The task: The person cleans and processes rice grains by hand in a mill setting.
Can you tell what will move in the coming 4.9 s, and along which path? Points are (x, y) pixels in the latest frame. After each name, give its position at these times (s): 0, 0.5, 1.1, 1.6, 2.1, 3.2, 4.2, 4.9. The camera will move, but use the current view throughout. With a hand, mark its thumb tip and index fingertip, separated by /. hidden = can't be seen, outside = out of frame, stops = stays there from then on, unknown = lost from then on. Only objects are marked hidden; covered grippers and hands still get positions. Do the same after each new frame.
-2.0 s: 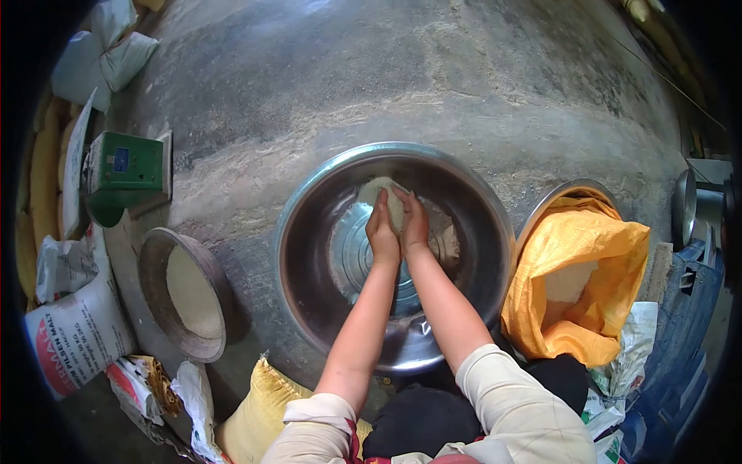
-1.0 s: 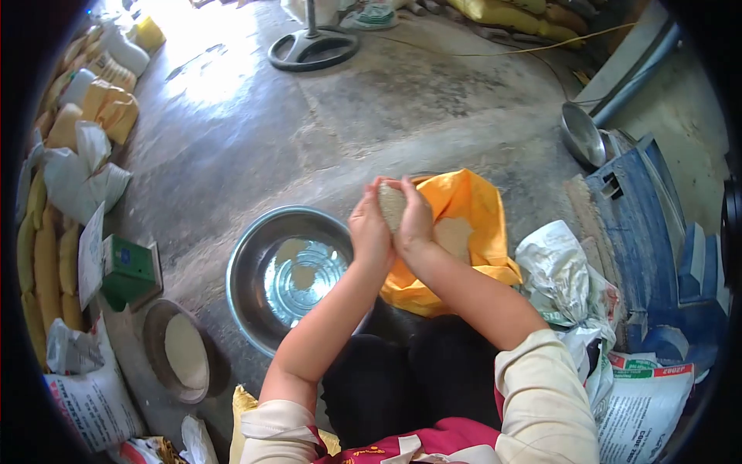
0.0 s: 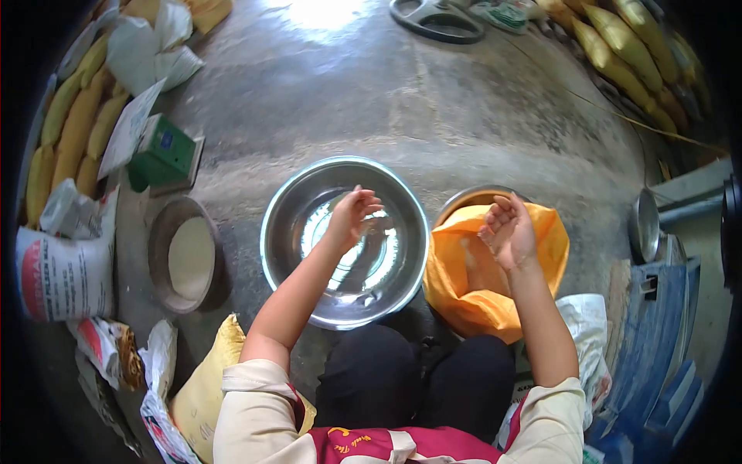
left hand: (360, 190)/(374, 197) (355, 239)/(340, 212) (339, 212)/(327, 199) (320, 213)/(335, 209) (311, 191)/(332, 182) (527, 225)/(528, 238) (488, 242)/(481, 232) (322, 234)/(344, 233)
right hand: (511, 197)/(496, 202) (374, 178)/(366, 188) (361, 193)/(355, 194) (355, 207)/(344, 208) (359, 184)/(341, 183) (554, 258)/(543, 253) (502, 244)/(500, 240) (333, 219)/(341, 219)

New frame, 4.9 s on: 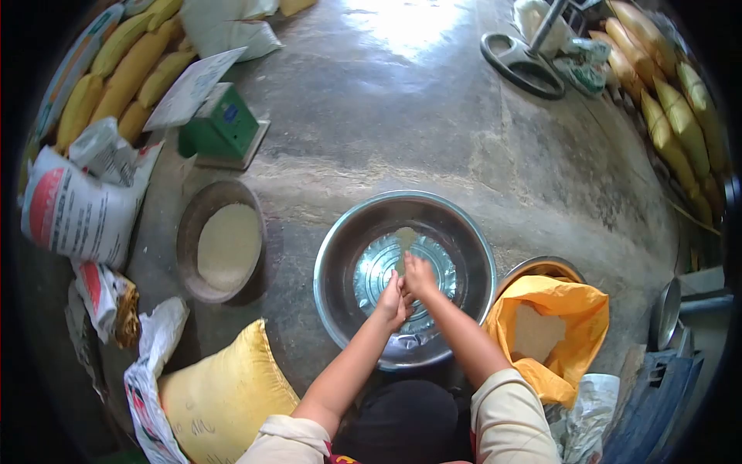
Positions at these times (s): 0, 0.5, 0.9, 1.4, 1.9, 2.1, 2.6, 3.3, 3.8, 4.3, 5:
large shiny steel basin: (405, 278) (404, 278) (376, 287) hidden hidden hidden hidden hidden (723, 255) (702, 297) (700, 310)
left hand: (391, 270)/(411, 273) (385, 310)/(394, 291) (354, 292)/(346, 265) unknown
right hand: (405, 256)/(409, 256) (462, 231)/(467, 219) (482, 264)/(475, 260) unknown

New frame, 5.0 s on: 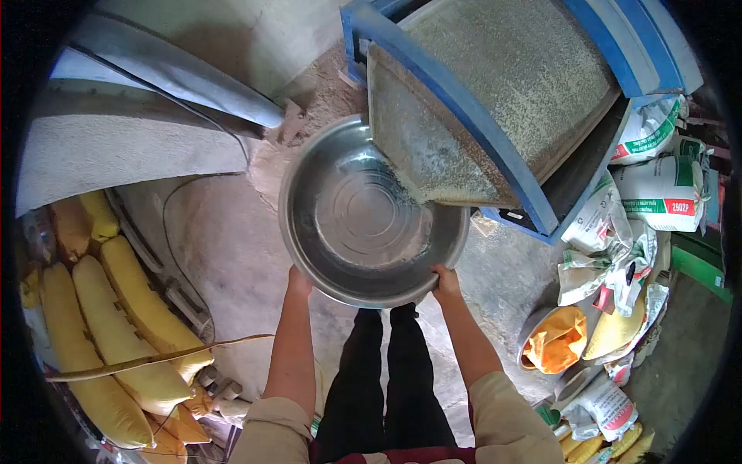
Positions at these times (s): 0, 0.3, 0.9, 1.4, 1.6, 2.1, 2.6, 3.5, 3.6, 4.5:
large shiny steel basin: (372, 212) (373, 213) (377, 223) (380, 222) (379, 220) (376, 210) (378, 208) (367, 188) stops
dull aluminium basin: hidden hidden hidden (337, 306) (334, 320) (315, 344) (318, 353) (398, 350) (426, 366) outside
left hand: (301, 248)/(310, 244) (338, 260)/(343, 254) (331, 266)/(333, 259) (311, 344)/(308, 336) (302, 368)/(302, 362) (295, 406)/(295, 402) (296, 424)/(292, 411) (312, 418)/(304, 391) (325, 430)/(320, 399) outside
right hand: (432, 265)/(433, 259) (433, 269)/(434, 261) (433, 278)/(435, 270) (437, 274)/(438, 266) (434, 269)/(434, 264) (423, 257)/(425, 252) (426, 243)/(427, 249) (528, 338)/(499, 331) (560, 377)/(535, 368) outside

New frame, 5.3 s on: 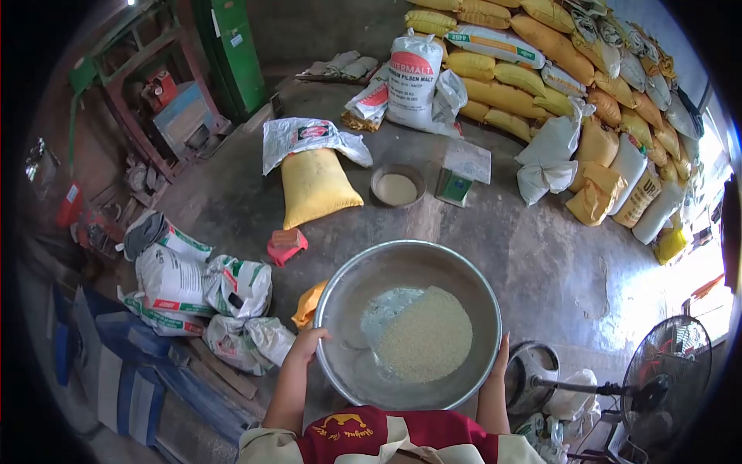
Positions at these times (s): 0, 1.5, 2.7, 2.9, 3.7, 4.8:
dull aluminium basin: (408, 328) (425, 138) (351, 203) (360, 226) (383, 263) (373, 267)
left hand: (328, 334)/(331, 318) (386, 107)/(391, 109) (357, 161)/(361, 162) (368, 186)/(372, 188) (374, 233)/(376, 233) (364, 236)/(368, 234)
right hand: (507, 334)/(486, 326) (468, 150)/(462, 143) (333, 233)/(336, 235) (346, 253)/(344, 261) (389, 289)/(386, 294) (359, 280)/(367, 286)

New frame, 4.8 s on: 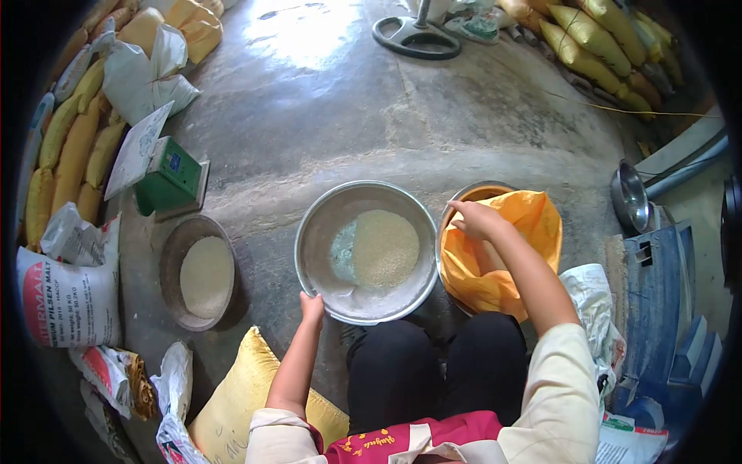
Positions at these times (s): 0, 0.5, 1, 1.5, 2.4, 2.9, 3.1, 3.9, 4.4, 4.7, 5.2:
left hand: (320, 293)/(312, 287) (363, 252)/(350, 235) (358, 243)/(361, 241) (337, 225)/(351, 218) (509, 214)/(500, 224) (356, 232)/(361, 234) (354, 256)/(344, 253) (348, 241)/(358, 235) (443, 201)/(456, 198) (515, 221)/(506, 222) (442, 223)/(452, 233)
right hand: (453, 221)/(451, 202) (379, 226)/(381, 216) (388, 229)/(377, 233) (384, 209)/(370, 212) (528, 233)/(522, 234) (440, 203)/(438, 207) (390, 228)/(392, 230) (380, 227)/(369, 231) (485, 200)/(467, 195) (522, 223)/(516, 227) (561, 237)/(554, 236)

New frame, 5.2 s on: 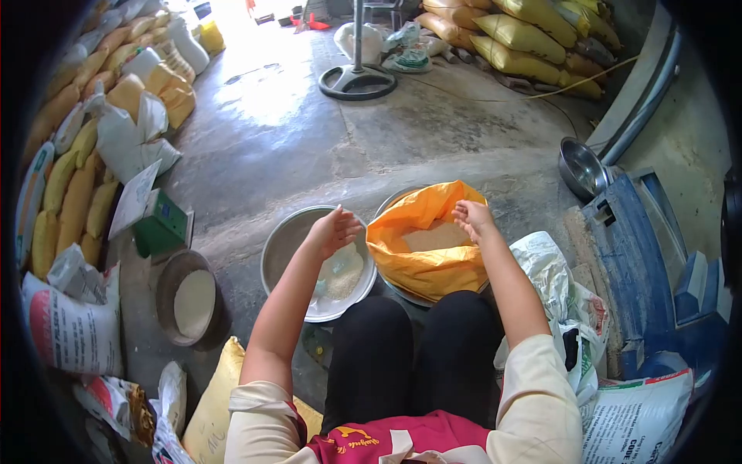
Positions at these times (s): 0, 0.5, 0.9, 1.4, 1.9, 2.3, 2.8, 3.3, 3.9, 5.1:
left hand: (339, 208)/(352, 216) (272, 255)/(279, 257) (294, 256)/(288, 254) (312, 250)/(305, 247) (301, 245)/(310, 240) (338, 193)/(348, 187) (401, 214)/(402, 215) (317, 275)/(309, 274) (323, 273)/(325, 271) (403, 212)/(405, 216)
right hand: (458, 202)/(455, 204) (393, 184)/(388, 191) (321, 228)/(325, 227) (317, 241)/(319, 235) (327, 234)/(318, 236) (369, 181)/(357, 184) (435, 210)/(439, 216) (325, 248)/(326, 245) (336, 262)/(334, 266) (435, 211)/(439, 216)

